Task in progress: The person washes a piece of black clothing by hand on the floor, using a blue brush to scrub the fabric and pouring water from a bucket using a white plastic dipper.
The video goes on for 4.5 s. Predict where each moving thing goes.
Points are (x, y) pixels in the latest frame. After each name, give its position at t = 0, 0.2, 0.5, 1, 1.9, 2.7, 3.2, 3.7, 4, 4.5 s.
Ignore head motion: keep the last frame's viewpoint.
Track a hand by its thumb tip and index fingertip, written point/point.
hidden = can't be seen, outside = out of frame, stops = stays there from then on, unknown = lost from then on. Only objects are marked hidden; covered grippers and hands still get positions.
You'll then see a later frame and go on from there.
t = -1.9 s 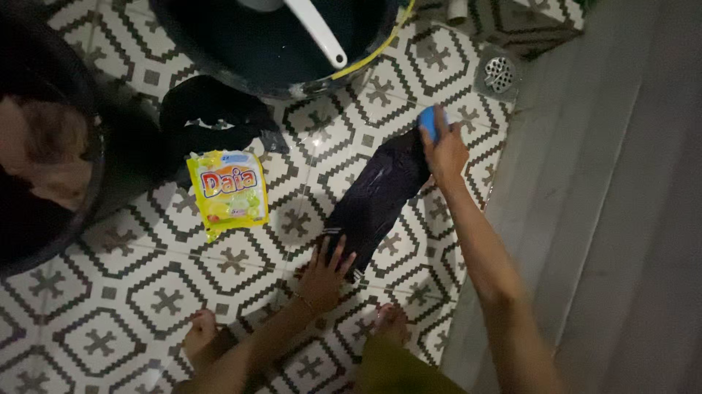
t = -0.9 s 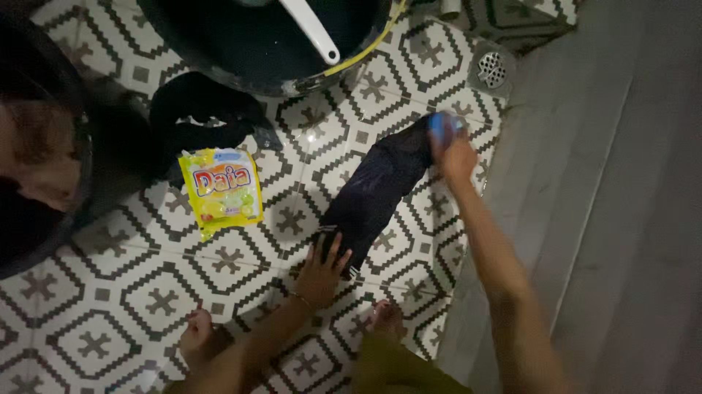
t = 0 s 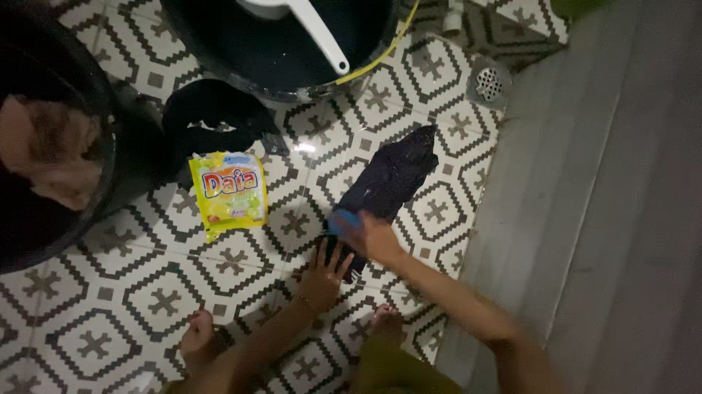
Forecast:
blue scrub brush: (347, 223) (426, 158) (369, 218) (440, 177) (480, 202) (443, 209) (401, 187) (412, 183) (354, 225) (352, 201)
dark garment with white stripes: (381, 195) (373, 204) (379, 199) (375, 206) (417, 190) (382, 193) (373, 195) (375, 197) (382, 188) (387, 186)
left hand: (338, 280)/(350, 254) (336, 282)/(350, 256) (335, 281)/(349, 256) (344, 277)/(349, 252) (428, 193)/(418, 156) (356, 260)/(362, 236) (335, 267)/(345, 241) (341, 267)/(348, 241) (338, 263)/(346, 241) (343, 261)/(347, 238)
right hand: (363, 209)/(370, 194) (409, 166)/(420, 148) (371, 230)/(381, 208) (433, 176)/(450, 155) (470, 201)/(491, 185) (436, 210)/(451, 189) (388, 205)/(390, 185) (397, 194)/(409, 171) (359, 221)/(366, 208) (355, 211)/(365, 193)

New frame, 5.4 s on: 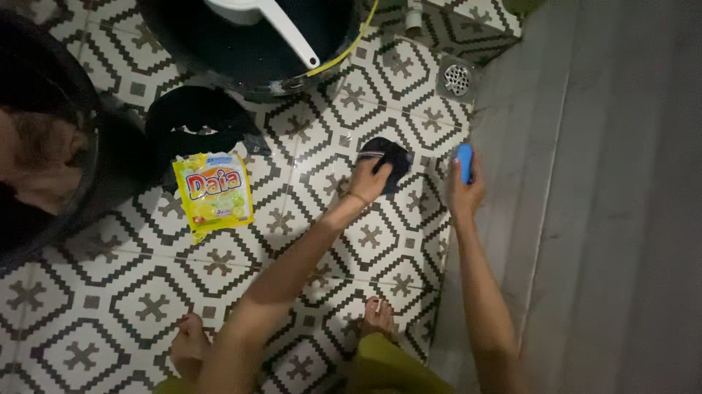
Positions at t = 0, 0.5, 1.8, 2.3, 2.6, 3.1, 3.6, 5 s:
blue scrub brush: (465, 163) (456, 169) (352, 188) (429, 152) (447, 182) stops
dark garment with white stripes: (386, 163) (361, 190) (365, 187) (364, 188) (358, 190) (358, 209) (381, 183) (422, 143)
left hand: (387, 166)/(380, 159) (333, 234)/(328, 225) (335, 259)/(334, 228) (328, 254)/(331, 227) (339, 242)/(335, 218) (362, 234)/(348, 189) (404, 222)/(398, 199) (434, 132)/(435, 97)
right hand: (457, 163)/(471, 153) (446, 168)/(465, 152) (356, 189)/(358, 168) (419, 152)/(435, 132) (392, 208)/(375, 157) (372, 216)/(366, 193) (375, 202)/(379, 150) (460, 154)/(407, 142)

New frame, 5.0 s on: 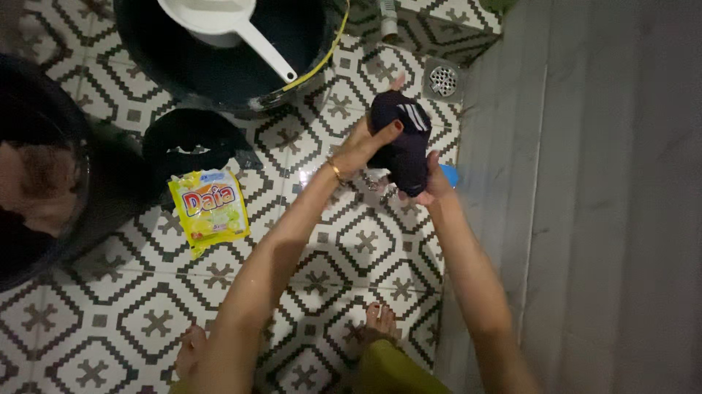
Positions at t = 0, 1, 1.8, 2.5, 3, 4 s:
dark garment with white stripes: (400, 142) (397, 113) (273, 202) (27, 211) (90, 188) (90, 188)
yellow Daia detergent packet: (209, 208) (209, 208) (209, 208) (209, 208) (213, 208) (258, 211)
white plastic dipper: (212, 13) (212, 13) (212, 13) (212, 13) (237, 0) (220, 18)
left hand: (401, 130)/(403, 96) (404, 107)/(404, 97) (219, 190)/(207, 176) outside (205, 222)/(203, 209) (237, 216)/(232, 218)
right hand: (434, 149)/(386, 143) (374, 155)/(383, 149) (283, 237)/(264, 175) (221, 78)/(215, 68) (264, 40)/(288, 50) (260, 59)/(279, 70)

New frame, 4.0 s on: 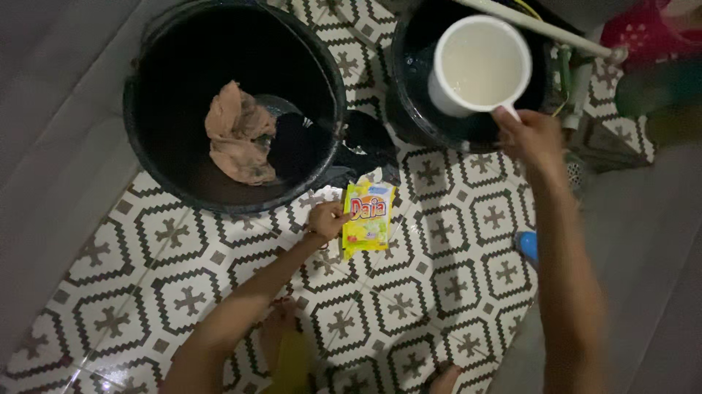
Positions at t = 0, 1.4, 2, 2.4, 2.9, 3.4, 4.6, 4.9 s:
black garment with grey ends: (363, 148) (363, 148) (363, 148) (353, 158) (393, 215) (373, 188) (402, 217) (437, 234)
yellow Daia detergent packet: (367, 217) (381, 290) stops
white plastic dipper: (482, 66) (503, 281) (524, 201) (491, 215) (490, 226) (465, 225) (471, 229) (541, 218)
large black bucket with wire handle: (235, 107) (235, 107) (235, 107) (235, 107) (302, 163) (239, 127) (267, 140) (267, 140)
left hand: (350, 214)/(343, 213) (429, 272)/(434, 271) (449, 248)/(452, 255) (363, 174)/(361, 159) (438, 228)/(444, 221) (343, 188)/(343, 180) (427, 242)/(430, 237) (493, 233)/(491, 227)
right hand: (498, 110)/(497, 122) (526, 332)/(512, 334) (501, 249)/(486, 251) (487, 259)/(489, 259) (496, 270)/(502, 272) (473, 266)/(473, 269) (502, 284)/(516, 282) (566, 289)/(574, 287)

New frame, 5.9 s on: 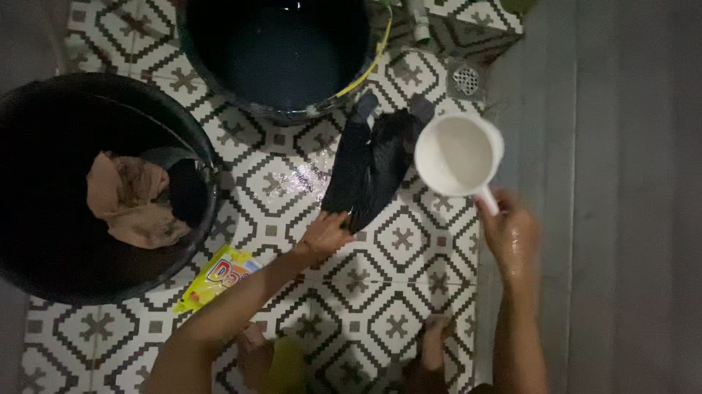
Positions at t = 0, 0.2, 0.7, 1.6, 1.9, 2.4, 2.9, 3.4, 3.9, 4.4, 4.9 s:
black garment with grey ends: (373, 164) (367, 174) (351, 185) (368, 162) stops
yellow Daia detergent packet: (219, 278) (219, 278) (219, 278) (227, 266) (266, 224) (366, 195) (370, 193) (365, 196) (366, 204) (379, 200) (360, 207)
white plastic dipper: (458, 154) (407, 173) (388, 111) (287, 57) stops
left hand: (357, 241)/(348, 239) (351, 239)/(348, 235) (314, 227)/(323, 219) (250, 265)/(243, 257) (294, 231)/(296, 241) (375, 205)/(383, 210) (382, 207)/(390, 214) (374, 207)/(385, 210) (373, 223)/(382, 232) (382, 219)/(392, 227) (368, 225)/(377, 232)
right hand: (476, 200)/(487, 199) (435, 215)/(446, 206) (399, 175)/(407, 170) (316, 239)/(313, 235) (335, 230)/(336, 228) (406, 181)/(415, 195) (412, 184)/(422, 192) (403, 182)/(416, 201) (399, 190)/(412, 210) (408, 186)/(422, 202) (387, 191)/(400, 207)

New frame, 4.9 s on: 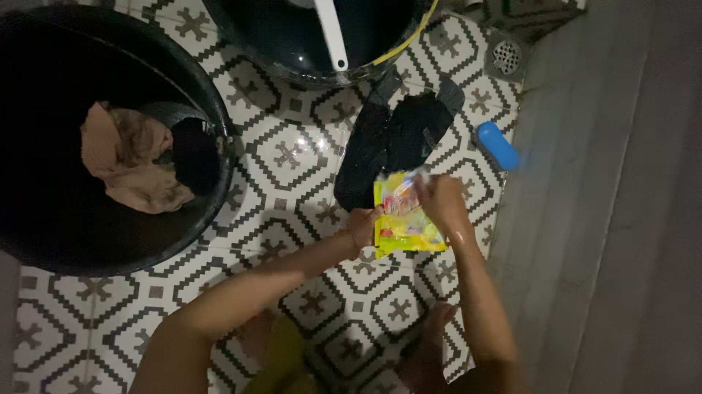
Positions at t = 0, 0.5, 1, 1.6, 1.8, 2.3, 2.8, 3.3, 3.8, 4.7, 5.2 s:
blue scrub brush: (497, 146) (497, 146) (497, 146) (497, 146) (497, 146) (482, 123) (367, 204) (381, 177) (401, 159) (390, 203) (400, 158)
black garment with grey ends: (393, 141) (393, 141) (393, 141) (393, 141) (393, 141) (393, 141) (384, 155) (386, 156) (380, 162) (371, 176) (369, 173)
yellow Daia detergent packet: (408, 212) (420, 245) (456, 120) outside outside hidden hidden hidden hidden hidden hidden
left hand: (384, 207)/(391, 213) (368, 225)/(374, 234) (368, 168)/(369, 154) (360, 164)/(360, 148) (361, 162)/(362, 151) (369, 154)/(370, 139) (351, 243)/(357, 219) (352, 240)/(360, 222) (349, 242)/(357, 224) (373, 252)/(373, 213) (365, 245)/(373, 211)
right hand: (415, 178)/(426, 195) (421, 211)/(430, 223) (494, 111)/(486, 114) outside outside (480, 156)/(497, 113) (376, 202)/(379, 197) (386, 185)/(386, 164) (399, 164)/(405, 141) (401, 199)/(406, 181) (401, 175)/(406, 158)

